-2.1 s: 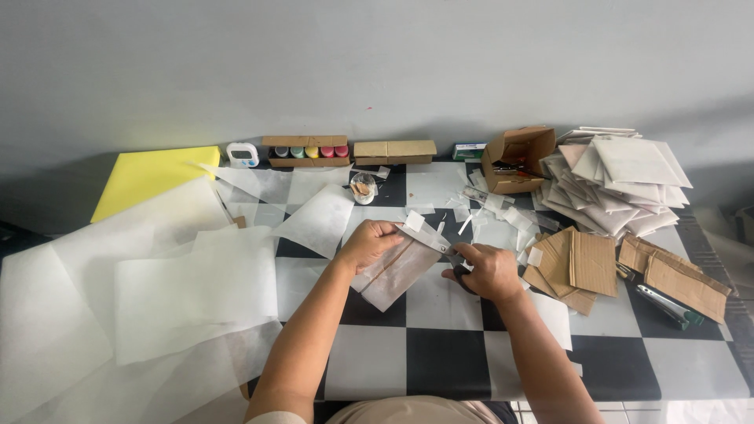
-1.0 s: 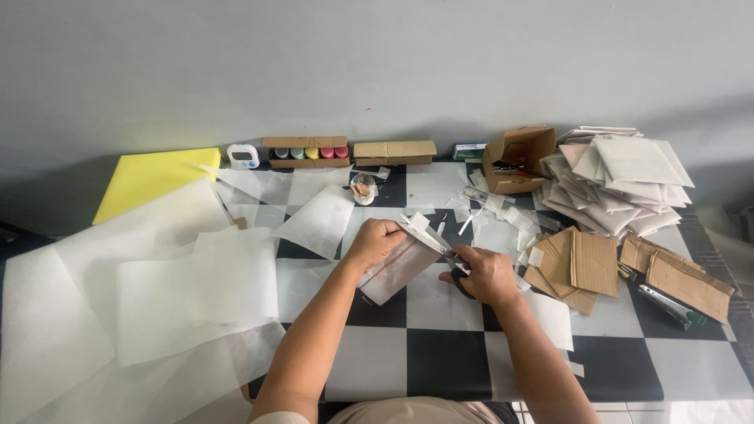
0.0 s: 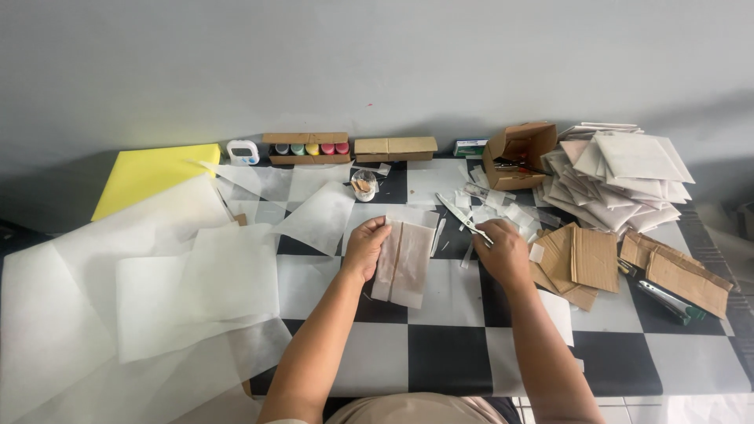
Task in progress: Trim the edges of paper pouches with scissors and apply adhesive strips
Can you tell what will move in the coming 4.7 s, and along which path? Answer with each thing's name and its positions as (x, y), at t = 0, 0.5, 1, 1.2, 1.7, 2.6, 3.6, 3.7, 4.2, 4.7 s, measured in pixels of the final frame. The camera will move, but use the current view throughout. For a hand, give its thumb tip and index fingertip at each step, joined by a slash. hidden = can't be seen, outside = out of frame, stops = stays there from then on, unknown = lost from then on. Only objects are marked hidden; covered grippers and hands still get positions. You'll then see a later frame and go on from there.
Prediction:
white paper pouch with cardboard insert: (403, 263) (385, 273) (378, 267) (380, 259) (373, 255) (375, 260) (374, 258) (374, 256) (373, 261) (384, 260)
left hand: (391, 227)/(393, 218) (383, 248)/(377, 232) (403, 266)/(393, 245) (401, 260)/(401, 240) (395, 257)/(402, 243) (405, 261)/(401, 244) (404, 262)/(400, 242) (405, 261)/(401, 245) (397, 251)/(391, 239) (380, 201)/(339, 172)
right hand: (475, 235)/(475, 228) (438, 253)/(442, 243) (420, 252)/(422, 242) (413, 251)/(417, 239) (406, 262)/(401, 259) (415, 245)/(409, 240) (411, 271)/(390, 234) (411, 274)/(392, 239) (406, 254)/(396, 229) (381, 195)/(384, 188)

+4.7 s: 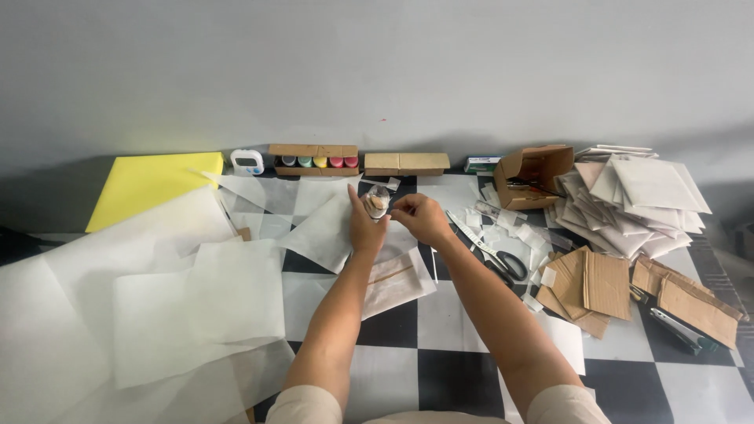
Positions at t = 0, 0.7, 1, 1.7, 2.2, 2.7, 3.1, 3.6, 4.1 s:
small clear glue cup: (376, 204) (394, 221) stops
small cardboard glue spreader: (377, 203) (398, 221) (403, 223) (415, 228) (423, 231) (425, 256) (412, 263) stops
left hand: (388, 218)/(348, 187) (392, 223)/(392, 201) (388, 228)/(391, 204) (390, 231)/(393, 209) (386, 237)/(381, 199) (412, 287)/(407, 265) (412, 287)/(381, 249) stops
right hand: (392, 214)/(394, 206) (388, 230)/(398, 220) (402, 220)/(401, 219) (402, 228)/(399, 230) (432, 232)/(429, 235) (435, 255)/(433, 254) (423, 262)/(413, 260) stops

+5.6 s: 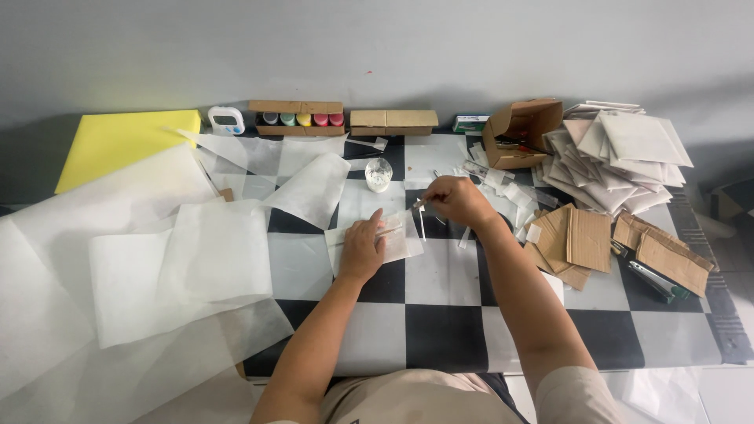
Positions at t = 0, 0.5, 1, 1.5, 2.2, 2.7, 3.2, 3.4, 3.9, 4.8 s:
black-handled scissors: (474, 209) (474, 209) (474, 209) (474, 209) (474, 209) (474, 209) (473, 209) (471, 211) (495, 228) (615, 285)
small cardboard glue spreader: (419, 204) (416, 214) (419, 213) (422, 226) (422, 230) (424, 233) (415, 238) stops
right hand: (431, 202)/(423, 198) (422, 209)/(422, 204) (427, 207)/(426, 203) (427, 223)/(427, 219) (432, 228)/(425, 230) (435, 232)/(432, 236) (454, 208)/(456, 193) (460, 205)/(457, 196) (468, 220)/(467, 205) (564, 238)/(568, 229)

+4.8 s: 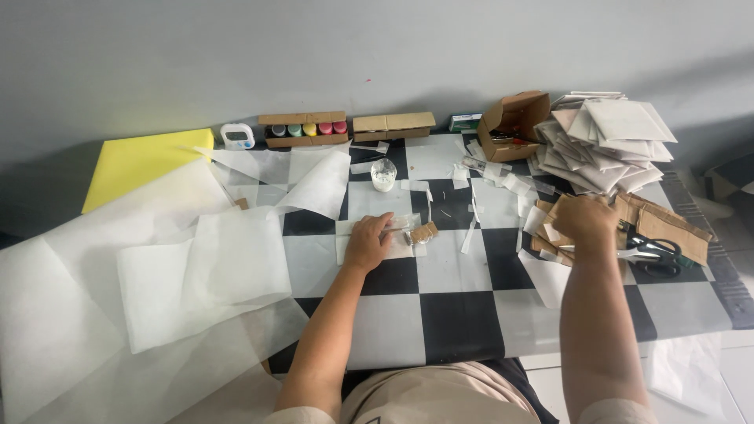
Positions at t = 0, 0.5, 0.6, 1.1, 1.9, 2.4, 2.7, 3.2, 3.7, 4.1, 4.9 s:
white paper pouch with cardboard insert: (382, 238) (367, 239) (363, 241) (348, 247) (325, 259) stops
small cardboard glue spreader: (423, 232) (410, 228) (405, 228) (399, 226) (374, 240) (375, 240) (372, 239) (373, 237) (369, 232) (370, 221) (358, 219)
left hand: (388, 234)/(393, 214) (378, 234)/(380, 215) (373, 235)/(373, 217) (358, 242)/(357, 225) (332, 251)/(331, 236) stops
right hand: (567, 218)/(569, 211) (426, 241)/(413, 221) (418, 235)/(404, 219) (416, 228)/(399, 222) (389, 240)/(372, 243) (393, 241)/(374, 241) (387, 241)/(366, 239) (390, 238)/(371, 237) (387, 232)/(367, 230) (386, 222)/(366, 220) (372, 222)/(353, 220)

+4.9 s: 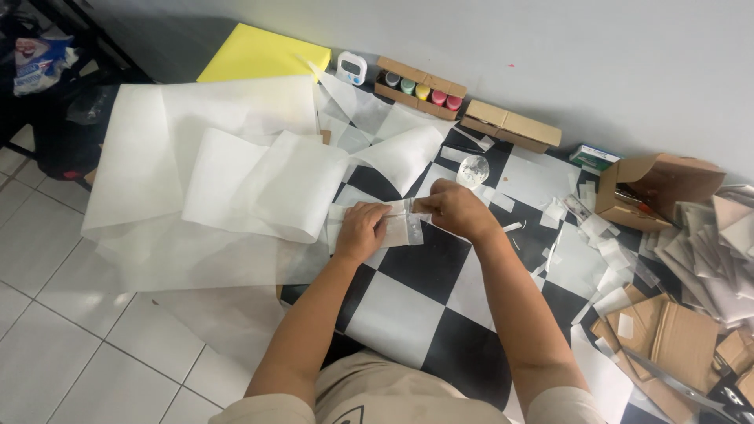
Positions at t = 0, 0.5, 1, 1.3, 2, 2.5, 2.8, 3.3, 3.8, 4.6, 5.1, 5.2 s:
small cardboard glue spreader: (422, 205) (421, 200) (479, 166) (477, 168) (468, 172) stops
left hand: (384, 222)/(391, 209) (384, 221)/(392, 210) (384, 220)/(392, 208) (385, 223)/(393, 214) (379, 224)/(386, 216) (377, 223)/(384, 215) (377, 221)/(383, 214) (378, 222)/(383, 213) (377, 220)/(383, 212) (393, 226)/(389, 211) (398, 241)/(394, 217) (396, 242)/(394, 216)
right hand: (434, 215)/(417, 205) (431, 210)/(417, 197) (485, 167)/(481, 163) (477, 169)/(472, 146) (419, 211)/(417, 201) (408, 209)/(403, 199) (406, 214)/(397, 205) (402, 222)/(392, 207) (398, 230)/(394, 214) (395, 237)/(397, 214) (397, 248)/(400, 221) (397, 248)/(401, 220)

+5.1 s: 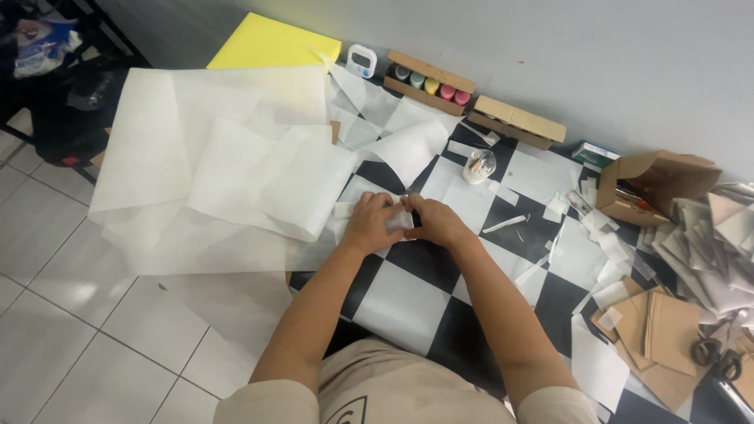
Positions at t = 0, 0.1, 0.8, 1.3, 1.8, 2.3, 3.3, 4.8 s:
white paper pouch with cardboard insert: (377, 220) (377, 219) (377, 220) (377, 220) (379, 220) (427, 248) (505, 260) (471, 272)
left hand: (406, 232)/(403, 208) (404, 232)/(403, 207) (403, 233)/(399, 205) (401, 234)/(399, 204) (395, 230)/(394, 200) (444, 248)/(430, 223) (520, 233)/(510, 230) (468, 233)/(465, 230)
right hand: (406, 239)/(409, 212) (405, 239)/(410, 211) (412, 214)/(419, 198) (403, 229)/(414, 207) (405, 236)/(414, 211) (460, 245)/(462, 217) (532, 239)/(547, 225) (479, 236)/(486, 213)

